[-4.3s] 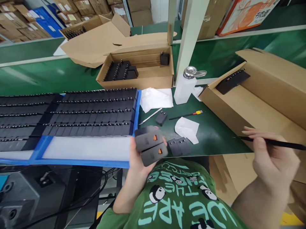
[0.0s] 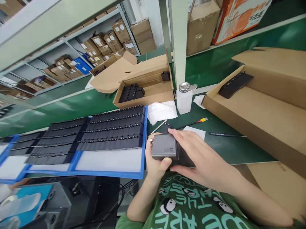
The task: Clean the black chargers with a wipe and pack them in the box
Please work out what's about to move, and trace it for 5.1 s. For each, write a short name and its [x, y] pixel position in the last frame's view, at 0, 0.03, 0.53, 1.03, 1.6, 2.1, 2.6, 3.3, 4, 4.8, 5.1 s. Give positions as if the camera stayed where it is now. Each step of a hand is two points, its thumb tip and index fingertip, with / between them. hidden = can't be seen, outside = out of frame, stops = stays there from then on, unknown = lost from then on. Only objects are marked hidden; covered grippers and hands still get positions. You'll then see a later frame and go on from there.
first pair of black chargers: [165, 148] [167, 148] [179, 152] [186, 147] [185, 154] [193, 160] [192, 158] [192, 158] [191, 156] [222, 93] [210, 98]
left hand: [174, 158]/[168, 135] [176, 159]/[167, 135] [192, 171]/[174, 136] [194, 187]/[163, 131] [216, 177]/[172, 134] [206, 182]/[175, 136] [202, 171]/[180, 133] [204, 173]/[182, 131] [203, 165]/[183, 132] [184, 165]/[172, 138] [194, 168]/[181, 141]
right hand: [174, 164]/[172, 132] [176, 162]/[174, 130] [187, 164]/[181, 134] [211, 152]/[199, 122] [185, 162]/[191, 133] [181, 167]/[206, 135] [183, 164]/[206, 135] [185, 164]/[206, 136] [185, 160]/[209, 139] [219, 92]/[221, 87] [219, 101]/[224, 87]

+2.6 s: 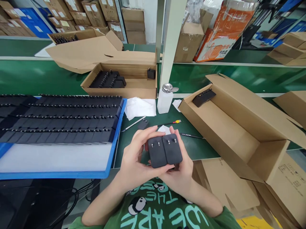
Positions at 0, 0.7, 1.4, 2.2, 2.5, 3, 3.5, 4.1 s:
first pair of black chargers: [165, 150] [166, 150] [166, 148] [195, 101] [190, 102] stops
second pair of black chargers: hidden hidden hidden [158, 151] [157, 153] [157, 153] [155, 157] [143, 147]
small white wipe: [164, 130] [164, 130] [164, 130] [164, 130] [164, 130] [164, 130] [160, 132] [149, 145]
left hand: [170, 164]/[157, 127] [172, 166]/[159, 126] [171, 159]/[160, 127] [154, 161]/[147, 135] [162, 164]/[155, 139] [162, 165]/[148, 129] [161, 168]/[145, 128] [155, 155]/[147, 129]
right hand: [154, 159]/[179, 132] [156, 159]/[179, 132] [157, 155]/[181, 135] [192, 100]/[195, 96] [192, 107]/[197, 97] [175, 154]/[173, 140] [165, 143]/[160, 133] [169, 155]/[151, 157]

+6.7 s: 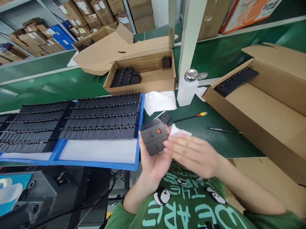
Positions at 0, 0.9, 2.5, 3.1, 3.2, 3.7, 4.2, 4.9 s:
second pair of black chargers: [155, 139] [157, 139] [258, 83] hidden hidden hidden [255, 84] [255, 84]
small white wipe: [178, 132] [205, 128] stops
row of six black chargers: hidden hidden hidden [113, 135] [113, 135] [116, 134] [108, 139] [181, 151]
right hand: [180, 162]/[162, 151] [175, 159]/[173, 113] [260, 84]/[267, 81] [166, 135]/[167, 112] [131, 148]/[127, 125] [117, 140]/[120, 128] [112, 147]/[114, 129] [184, 158]/[184, 140]

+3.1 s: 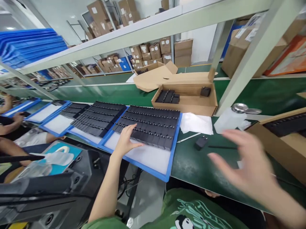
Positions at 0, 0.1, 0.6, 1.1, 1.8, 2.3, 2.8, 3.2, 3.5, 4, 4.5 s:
small white wipe: [241, 165] [241, 165] [241, 165] [241, 165] [241, 165] [249, 165] [262, 162] [290, 160] [290, 161] [280, 161] [250, 138]
row of six black chargers: [154, 139] [154, 139] [153, 140] [150, 142] [219, 179] stops
left hand: [144, 145]/[138, 128] [143, 144]/[139, 126] [151, 145]/[149, 134] [149, 145]/[149, 135] [221, 188]/[209, 166] [200, 176]/[190, 146] [193, 159]/[193, 142] [214, 193]/[208, 171] outside/[197, 211] [217, 181]/[212, 164] [241, 118]/[237, 112]
right hand: [214, 153]/[223, 132] [173, 155]/[177, 134] [154, 145]/[159, 136] [150, 150]/[156, 135] [222, 189]/[224, 168] [264, 173]/[265, 164] [271, 158]/[265, 155] outside/[301, 164] outside/[302, 167] outside/[296, 156] [277, 136]/[264, 131]

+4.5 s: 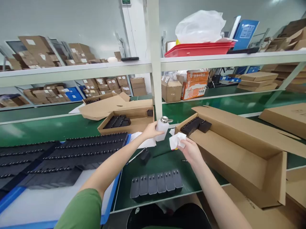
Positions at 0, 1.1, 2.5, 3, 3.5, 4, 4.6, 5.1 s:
small white wipe: [177, 141] [170, 129] [208, 167] [163, 197] [207, 190] [160, 192] stops
white dispenser bottle with metal cap: [162, 129] [162, 119] [161, 132] stops
left hand: [165, 128]/[163, 124] [155, 125]/[156, 118] [154, 151]/[151, 132] [142, 196]/[143, 177] [143, 196]/[143, 172] [142, 195]/[143, 178] [151, 189]/[150, 171] [150, 188]/[151, 176]
right hand: [182, 134]/[179, 134] [177, 122]/[173, 122] [206, 166]/[206, 161] [162, 206]/[152, 187] [200, 204]/[191, 178] [153, 205]/[145, 198] [159, 203]/[152, 195] [154, 203]/[148, 195]

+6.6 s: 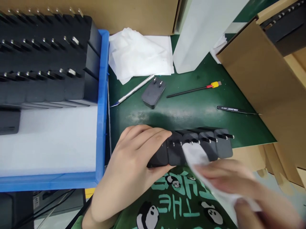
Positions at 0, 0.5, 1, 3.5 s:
small white wipe: [201, 162] [181, 152] [180, 149] hidden
left hand: [169, 154]/[170, 135] [165, 152]/[170, 135] [161, 151]/[170, 135] [167, 154]/[169, 154]
right hand: [239, 191]/[203, 177] [176, 178]/[166, 167] [167, 177]/[163, 170] unknown

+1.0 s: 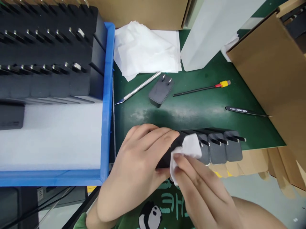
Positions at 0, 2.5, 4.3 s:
small white wipe: [186, 150] hidden [282, 164]
left hand: [167, 152]/[177, 135] [173, 156]/[177, 155] [173, 157]/[175, 153]

